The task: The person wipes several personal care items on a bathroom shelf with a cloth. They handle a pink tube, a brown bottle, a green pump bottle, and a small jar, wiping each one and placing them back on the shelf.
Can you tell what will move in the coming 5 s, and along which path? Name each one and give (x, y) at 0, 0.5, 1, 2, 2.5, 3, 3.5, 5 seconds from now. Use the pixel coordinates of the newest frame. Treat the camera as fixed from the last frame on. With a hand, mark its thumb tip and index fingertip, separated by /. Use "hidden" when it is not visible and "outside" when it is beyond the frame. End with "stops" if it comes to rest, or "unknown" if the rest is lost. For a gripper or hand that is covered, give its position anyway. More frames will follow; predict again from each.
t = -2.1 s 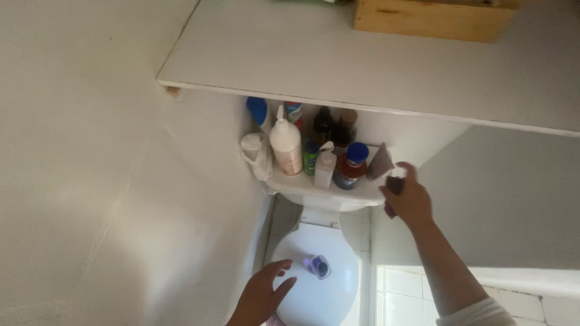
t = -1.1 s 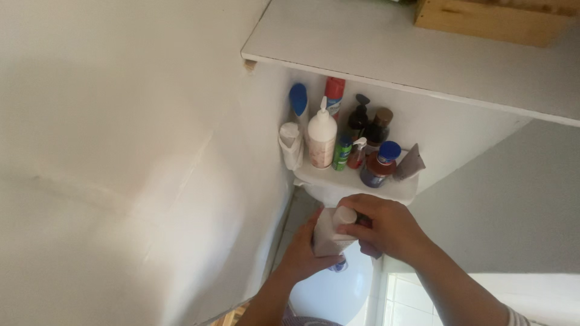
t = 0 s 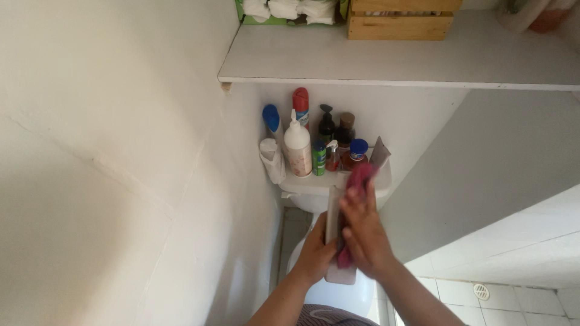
pale pink rectangular bottle: (335, 234) (354, 233) (332, 209) (342, 211) (327, 213) (332, 215) (347, 213) (332, 216)
magenta and dark gray cloth: (355, 195) (378, 225) (345, 235) (354, 256) (352, 260) (358, 243) (370, 207) (375, 231)
left hand: (342, 236)/(341, 210) (361, 258)/(345, 220) (331, 221)/(333, 200) (354, 226)/(336, 202) (328, 213)/(320, 201) (351, 226)/(334, 200) (363, 229)/(345, 209) (339, 225)/(321, 209)
right hand: (349, 229)/(347, 199) (377, 199)/(365, 193) (344, 241)/(360, 200) (366, 224)/(348, 211) (358, 238)/(350, 219) (371, 223)/(349, 222) (376, 216)/(363, 194) (392, 225)/(373, 221)

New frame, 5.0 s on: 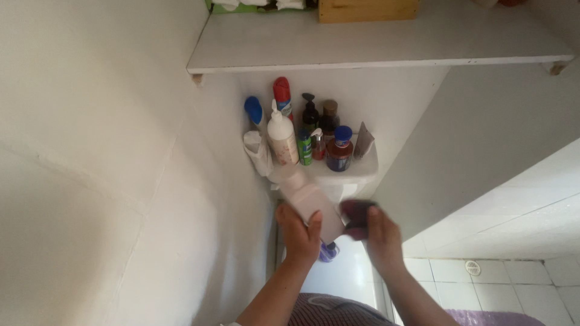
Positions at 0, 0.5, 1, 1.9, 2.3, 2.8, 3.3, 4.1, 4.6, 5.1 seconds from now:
pale pink rectangular bottle: (314, 206) (344, 230) (339, 227) (324, 207) (311, 201) (337, 206) (351, 212) (310, 206) (340, 215) (344, 221)
magenta and dark gray cloth: (356, 217) (338, 190) (349, 187) (337, 255) (340, 237) (355, 191) (371, 208) (342, 243) (355, 188) (364, 202)
left hand: (320, 214)/(303, 199) (346, 238)/(331, 212) (347, 240)/(327, 210) (328, 222)/(308, 193) (325, 212)/(298, 191) (343, 219)/(330, 202) (353, 225)/(339, 203) (327, 217)/(321, 204) (348, 229)/(336, 206) (340, 227)/(335, 205)
right hand: (372, 210)/(354, 207) (366, 199)/(358, 200) (354, 202)/(342, 198) (348, 214)/(322, 218) (356, 210)/(337, 204) (363, 218)/(367, 166) (376, 210)/(373, 180) (361, 209)/(335, 215) (354, 202)/(359, 166) (374, 190)/(348, 187)

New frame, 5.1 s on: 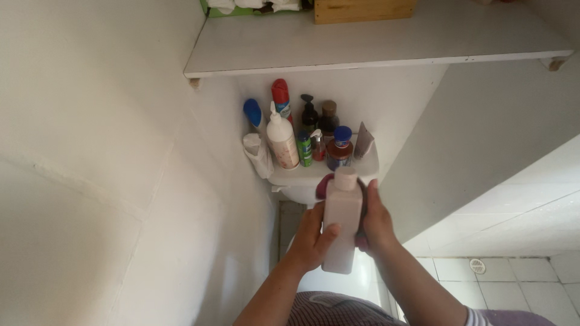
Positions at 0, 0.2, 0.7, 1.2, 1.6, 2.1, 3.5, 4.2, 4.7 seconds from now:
pale pink rectangular bottle: (342, 221) (317, 204) (311, 212) (349, 222) (347, 222) (316, 209) (328, 208) (342, 202) (330, 207)
magenta and dark gray cloth: (362, 201) (338, 253) (341, 217) (368, 239) (360, 239) (340, 250) (339, 193) (360, 200) (351, 254)
left hand: (337, 227)/(333, 205) (312, 213)/(308, 192) (316, 229)/(308, 206) (348, 232)/(339, 209) (348, 234)/(335, 210) (314, 222)/(299, 194) (335, 222)/(317, 199) (345, 221)/(322, 200) (327, 215)/(318, 192)
right hand: (371, 189)/(346, 187) (349, 212)/(326, 202) (353, 204)/(326, 203) (370, 174)/(345, 164) (368, 177)/(345, 175) (355, 212)/(332, 206) (343, 203)/(340, 175) (354, 201)/(363, 179) (362, 204)/(346, 194)

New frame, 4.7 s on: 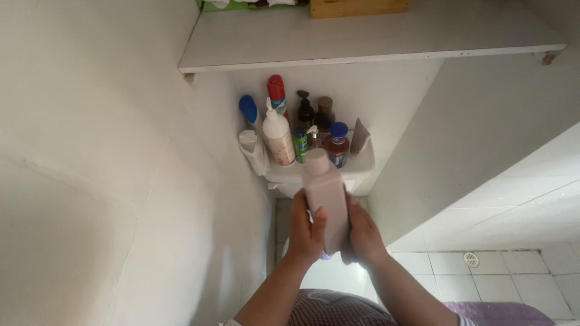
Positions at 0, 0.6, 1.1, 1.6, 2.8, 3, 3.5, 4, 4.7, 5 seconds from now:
pale pink rectangular bottle: (326, 203) (297, 195) (347, 219) (350, 219) (375, 210) (389, 174) (492, 0) outside outside outside
magenta and dark gray cloth: (348, 249) (351, 218) (359, 176) (371, 240) (399, 198) (398, 237) (506, 85) (495, 28) (460, 33) (454, 31)
left hand: (324, 210)/(315, 187) (307, 211)/(299, 196) (351, 235)/(339, 199) (349, 235)/(333, 200) (377, 228)/(361, 195) (384, 190)/(373, 163) (490, 19)/(452, 0) (441, 19)/outside (419, 24)/(410, 6) (419, 25)/(407, 11)
right hand: (358, 199)/(342, 190) (372, 209)/(353, 211) (361, 186)/(360, 153) (378, 183)/(344, 176) (406, 171)/(379, 148) (413, 184)/(399, 165) (465, 80)/(512, 18) outside outside outside

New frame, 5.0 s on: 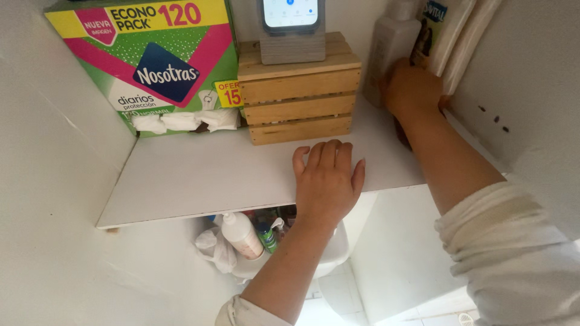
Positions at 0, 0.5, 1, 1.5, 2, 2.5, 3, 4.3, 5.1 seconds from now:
pale pink rectangular bottle: (390, 51) (407, 41) stops
magenta and dark gray cloth: (402, 136) (401, 147) (259, 283) outside outside outside outside (297, 310) (298, 309)
white paper roll: (216, 250) (216, 250) (216, 250) (216, 250) (220, 247) (220, 296) (439, 207) (379, 54) (368, 51)
left hand: (361, 162)/(347, 148) (357, 186)/(358, 183) (286, 307)/(280, 286) outside outside outside outside (290, 305)/(283, 295) (290, 304)/(282, 295)
right hand: (381, 82)/(406, 78) (377, 89)/(388, 91) (241, 284)/(243, 272) (214, 238)/(209, 219) (211, 244)/(211, 232) (238, 291)/(231, 267) (459, 201)/(466, 163) (356, 94)/(382, 72) (357, 96)/(378, 29)

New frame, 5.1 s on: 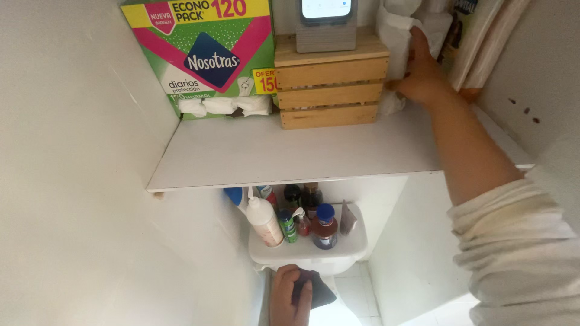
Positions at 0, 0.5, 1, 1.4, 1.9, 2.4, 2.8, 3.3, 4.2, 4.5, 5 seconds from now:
magenta and dark gray cloth: (314, 290) (321, 292) (321, 291) (316, 293) (285, 293) (268, 313) (276, 303) (308, 312) (314, 298) (305, 322) (312, 306)
white paper roll: (397, 47) (398, 41) (401, 40) (406, 49) (396, 92) stops
pink squeeze tube: (347, 219) (347, 219) (347, 219) (347, 219) (347, 219) (347, 219) (347, 219) (348, 247) (300, 291) (290, 296) outside
left hand: (307, 284)/(300, 275) (316, 287)/(310, 278) (314, 288)/(308, 280) (309, 289)/(303, 282) (277, 288)/(269, 280) (260, 308)/(253, 300) (269, 303)/(265, 294) (312, 311)/(305, 303) (308, 319)/(299, 285) (276, 311)/(264, 281) (282, 315)/(294, 296)
right hand: (384, 90)/(409, 26) (390, 82)/(406, 42) (378, 85)/(408, 52) (407, 73)/(415, 74) (345, 210)/(344, 205) (337, 260)/(338, 250) (352, 221)/(359, 212) (358, 233)/(355, 233) outside/(320, 290) outside outside/(317, 290)

